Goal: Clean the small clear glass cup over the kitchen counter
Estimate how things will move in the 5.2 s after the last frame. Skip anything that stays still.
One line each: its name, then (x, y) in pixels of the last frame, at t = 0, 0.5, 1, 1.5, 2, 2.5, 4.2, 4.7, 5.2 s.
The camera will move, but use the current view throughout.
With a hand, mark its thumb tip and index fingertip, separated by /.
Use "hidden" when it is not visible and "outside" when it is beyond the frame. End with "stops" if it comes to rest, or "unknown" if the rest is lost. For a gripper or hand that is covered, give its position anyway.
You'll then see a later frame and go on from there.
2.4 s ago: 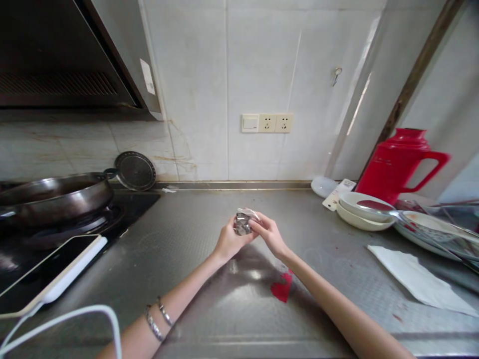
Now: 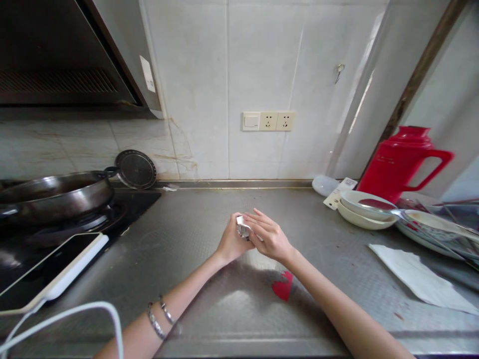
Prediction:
small clear glass cup: (242, 228) (244, 224) (243, 223) (241, 224) (245, 225) (244, 227) hidden hidden (235, 220)
small folded white tissue: (241, 221) (246, 216) (245, 215) (243, 219) (249, 216) (249, 211) (232, 227) (238, 226) (244, 219)
left hand: (258, 243)/(245, 218) (258, 236)/(244, 216) (259, 234)/(246, 217) (256, 234)/(242, 219) (259, 237)/(245, 220) (240, 212)/(253, 221) unknown
right hand: (250, 232)/(238, 225) (255, 228)/(244, 219) (255, 227)/(244, 218) (252, 231)/(241, 221) (255, 223)/(245, 220) (253, 219)/(244, 214) (240, 238)/(228, 230) (246, 237)/(235, 228) (251, 231)/(241, 222)

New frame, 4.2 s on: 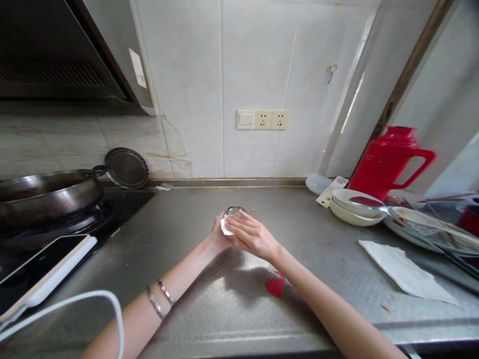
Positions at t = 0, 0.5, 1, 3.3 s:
small folded white tissue: (225, 226) (232, 225) (238, 218) (235, 222)
right hand: (233, 237)/(222, 229) (240, 235)/(229, 227) (245, 230)/(234, 221) (242, 237)/(233, 225)

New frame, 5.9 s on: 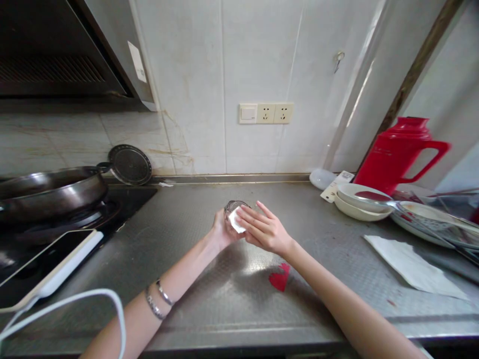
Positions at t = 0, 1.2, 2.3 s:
right hand: (245, 233)/(235, 221) (247, 223)/(238, 211) (244, 230)/(233, 221)

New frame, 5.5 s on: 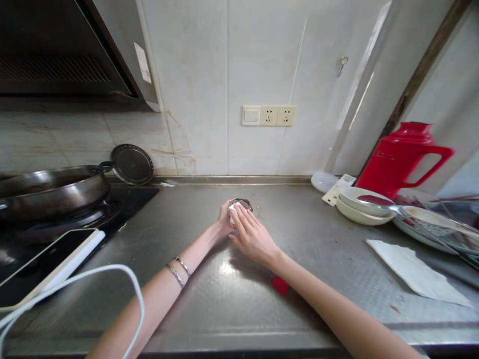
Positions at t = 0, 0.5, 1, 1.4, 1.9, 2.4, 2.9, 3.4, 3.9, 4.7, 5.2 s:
small clear glass cup: (240, 209) (239, 210) (239, 211) (242, 216) (243, 221) (246, 222) (246, 220) (241, 217) (243, 219) (246, 222) (239, 215)
small folded white tissue: (233, 208) (237, 210) (236, 216) (240, 220) (248, 218) (246, 210) (256, 201) (244, 212) (241, 216) (246, 210) (244, 218)
right hand: (232, 236)/(231, 211) (237, 233)/(238, 206) (234, 235)/(231, 213) (242, 224)/(237, 216) (248, 217)/(246, 202) (258, 218)/(246, 212) (264, 213)/(255, 203) (252, 224)/(240, 215) (248, 230)/(236, 219) (257, 221)/(243, 213) (249, 230)/(237, 223)

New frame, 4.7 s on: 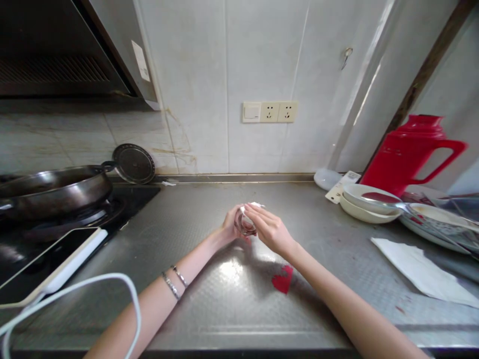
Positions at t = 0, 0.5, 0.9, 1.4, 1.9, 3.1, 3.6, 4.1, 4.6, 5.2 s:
small clear glass cup: (246, 220) (239, 214) (240, 214) (239, 213) (240, 214) (242, 216) (240, 215) (239, 212) (230, 207) (238, 211)
small folded white tissue: (245, 208) (243, 217) (249, 205) (242, 213) (245, 212) (238, 215) (243, 216) (243, 209) (248, 210) (258, 204)
left hand: (244, 205)/(257, 216) (234, 201)/(247, 209) (237, 200)/(253, 212) (235, 198)/(245, 208) (237, 199)/(250, 210) (238, 203)/(247, 212) (237, 202)/(251, 212) (235, 200)/(249, 210) (225, 195)/(242, 203) (235, 199)/(245, 198)
right hand: (257, 220)/(242, 211) (248, 229)/(237, 222) (259, 215)/(247, 207) (247, 227)/(234, 219) (254, 215)/(245, 212) (245, 226)/(233, 219) (253, 220)/(242, 215) (248, 222)/(235, 215) (254, 215)/(247, 212) (264, 202)/(264, 203)

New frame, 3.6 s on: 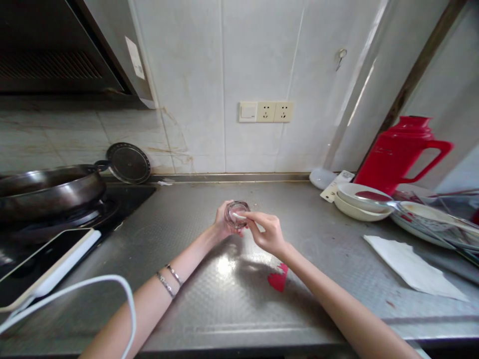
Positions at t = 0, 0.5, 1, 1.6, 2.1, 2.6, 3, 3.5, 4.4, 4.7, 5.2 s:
small clear glass cup: (237, 214) (236, 211) (226, 207) (235, 211) (241, 210) (245, 214) (249, 217) (249, 217) (250, 210) (249, 211) (245, 207)
small folded white tissue: (239, 215) (239, 208) (244, 209) (254, 203) (253, 204) hidden hidden hidden hidden hidden hidden
left hand: (234, 201)/(248, 211) (232, 200)/(246, 209) (221, 195)/(239, 202) (232, 198)/(242, 198) (249, 223)/(238, 193) (251, 229)/(240, 193) (254, 232)/(242, 197) (256, 232)/(242, 194) (252, 224)/(242, 193) (255, 227)/(252, 205) (254, 216)/(243, 202)
right hand: (249, 219)/(238, 214) (245, 221)/(232, 214) (250, 214)/(244, 211) (261, 201)/(261, 203) (257, 207)/(259, 209) (252, 203)/(250, 203) (249, 206)/(245, 206) (250, 202)/(241, 204) (258, 196)/(248, 200) stops

